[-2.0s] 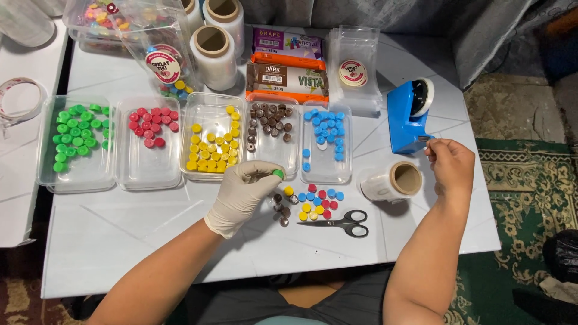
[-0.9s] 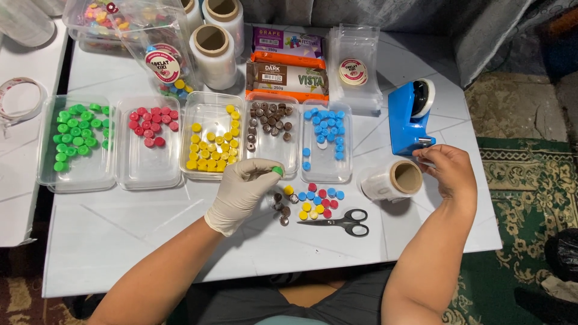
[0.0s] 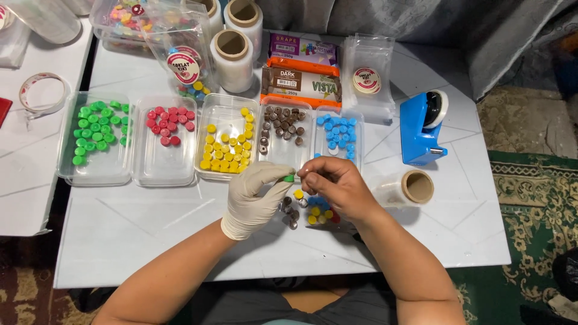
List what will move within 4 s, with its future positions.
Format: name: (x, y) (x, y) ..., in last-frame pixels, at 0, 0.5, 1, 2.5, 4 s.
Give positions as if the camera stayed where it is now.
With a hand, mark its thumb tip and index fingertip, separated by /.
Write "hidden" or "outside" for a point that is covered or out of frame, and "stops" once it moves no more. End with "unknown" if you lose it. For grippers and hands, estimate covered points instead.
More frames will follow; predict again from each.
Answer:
green round candy: (289, 178) (289, 183) (289, 185) (300, 201) hidden
strip of clear tape: (297, 174) (296, 185) (294, 186) hidden hidden
left hand: (294, 180)/(289, 172) (291, 181)/(289, 175) (293, 180)/(291, 175) (309, 210)/(299, 202) (306, 188)/(302, 190)
right hand: (307, 177)/(301, 178) (306, 190)/(303, 183) (302, 191)/(296, 185) (303, 201)/(297, 191) (305, 192)/(301, 184)

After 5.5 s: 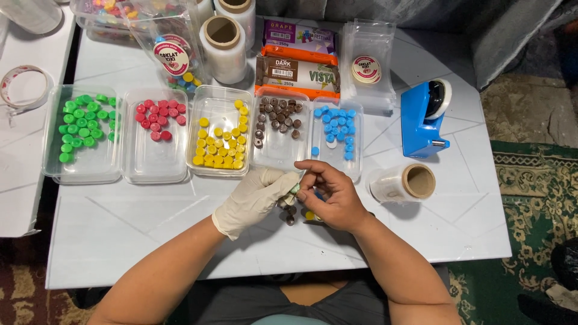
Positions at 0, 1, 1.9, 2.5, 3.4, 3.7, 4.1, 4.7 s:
green round candy: (295, 189) (302, 195) (297, 187) (317, 168) (320, 174) (317, 182) (320, 164) hidden
left hand: (306, 178)/(295, 206) (302, 193)/(303, 187) (302, 200)/(300, 185) (297, 184)/(290, 181) (299, 184)/(288, 177) (302, 187)/(290, 179) (304, 189)/(293, 180) (308, 195)/(310, 191)
right hand: (300, 192)/(296, 164) (307, 193)/(294, 167) (301, 193)/(294, 173) (319, 169)/(312, 167) (326, 176)/(316, 170) (324, 191)/(316, 175) (324, 164)/(317, 154) (291, 207)/(301, 190)

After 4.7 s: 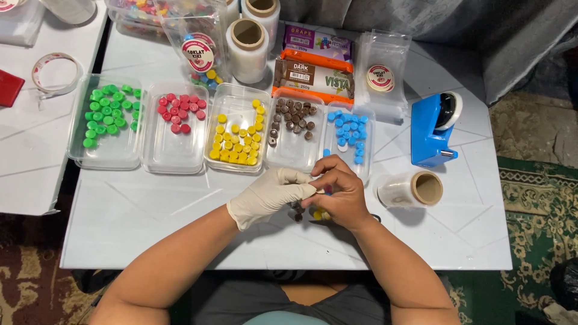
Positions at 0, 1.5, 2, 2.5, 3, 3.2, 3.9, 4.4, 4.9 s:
green round candy: hidden (328, 170) (335, 172) (331, 170) (334, 173) (323, 184) hidden hidden hidden
strip of clear tape: hidden (313, 180) (316, 182) (314, 178) (285, 179) (284, 183) (287, 180) (287, 176) (289, 172)
left hand: (318, 191)/(320, 188) (297, 161)/(307, 174) (297, 161)/(306, 175) (297, 162)/(305, 174) (273, 152)/(277, 154) (276, 154)/(283, 159) (279, 151)/(283, 163) (284, 151)/(287, 162) (289, 152)/(289, 160)
right hand: (301, 201)/(311, 186) (322, 176)/(323, 163) (340, 171)/(326, 176) (322, 173)/(323, 161) (323, 175)/(323, 169) (317, 189)/(312, 178) (308, 189)/(304, 182) (293, 189)/(291, 178) (289, 192)/(287, 191)

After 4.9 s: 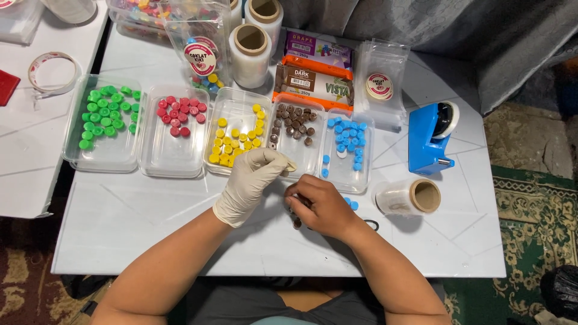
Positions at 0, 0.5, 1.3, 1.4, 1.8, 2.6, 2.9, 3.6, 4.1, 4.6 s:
strip of clear tape: (290, 178) (309, 187) (310, 190) (304, 195) (311, 178) (314, 181) (314, 180) (312, 176) (312, 181) (308, 193)
left hand: (290, 158)/(290, 166) (313, 191)/(320, 177) (316, 182)/(313, 182) (309, 176)/(308, 174) (309, 174)/(307, 162) (312, 186)/(308, 165) (311, 178)/(306, 162) (302, 182)/(301, 159) (303, 194)/(311, 170) (300, 195)/(312, 169)
right hand: (289, 198)/(286, 197) (314, 191)/(311, 190) (317, 193)/(318, 199) (318, 192)/(320, 198) (326, 186)/(328, 193) (332, 181)/(333, 185) (331, 179)/(332, 183) (328, 180)/(326, 176) (323, 187)/(315, 183) (320, 194)/(310, 195)

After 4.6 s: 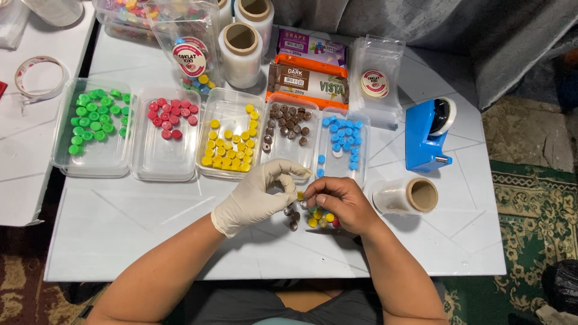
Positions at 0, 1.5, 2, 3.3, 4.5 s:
strip of clear tape: (303, 194) (308, 181) (309, 181) (307, 196) (306, 200)
left hand: (294, 196)/(306, 170) (304, 180)/(303, 177) (301, 178)/(299, 179) (307, 204)/(306, 204) (305, 209)/(305, 208)
right hand: (315, 195)/(305, 196) (317, 182)/(312, 181) (319, 181)/(313, 183) (323, 195)/(310, 191) (314, 204)/(308, 200)

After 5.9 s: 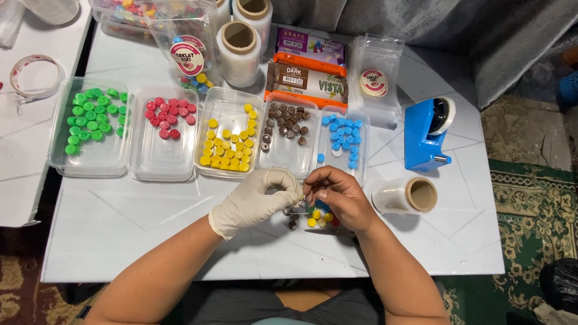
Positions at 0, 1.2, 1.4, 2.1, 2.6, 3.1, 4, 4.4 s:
strip of clear tape: (303, 193) (302, 186) (303, 185) (301, 183) (301, 185) (309, 178) stops
left hand: (299, 200)/(295, 200) (296, 196)/(292, 197) (295, 196)/(291, 197) (294, 188)/(292, 192) (297, 189)/(295, 193) (292, 169)/(285, 178) (115, 110)/(113, 106) (115, 98)/(120, 99)
right hand: (319, 193)/(308, 180) (313, 189)/(303, 174) (312, 192)/(304, 173) (307, 194)/(305, 183) (312, 185)/(313, 184) (320, 176)/(320, 177) (318, 178)/(313, 178) (317, 180)/(312, 179)

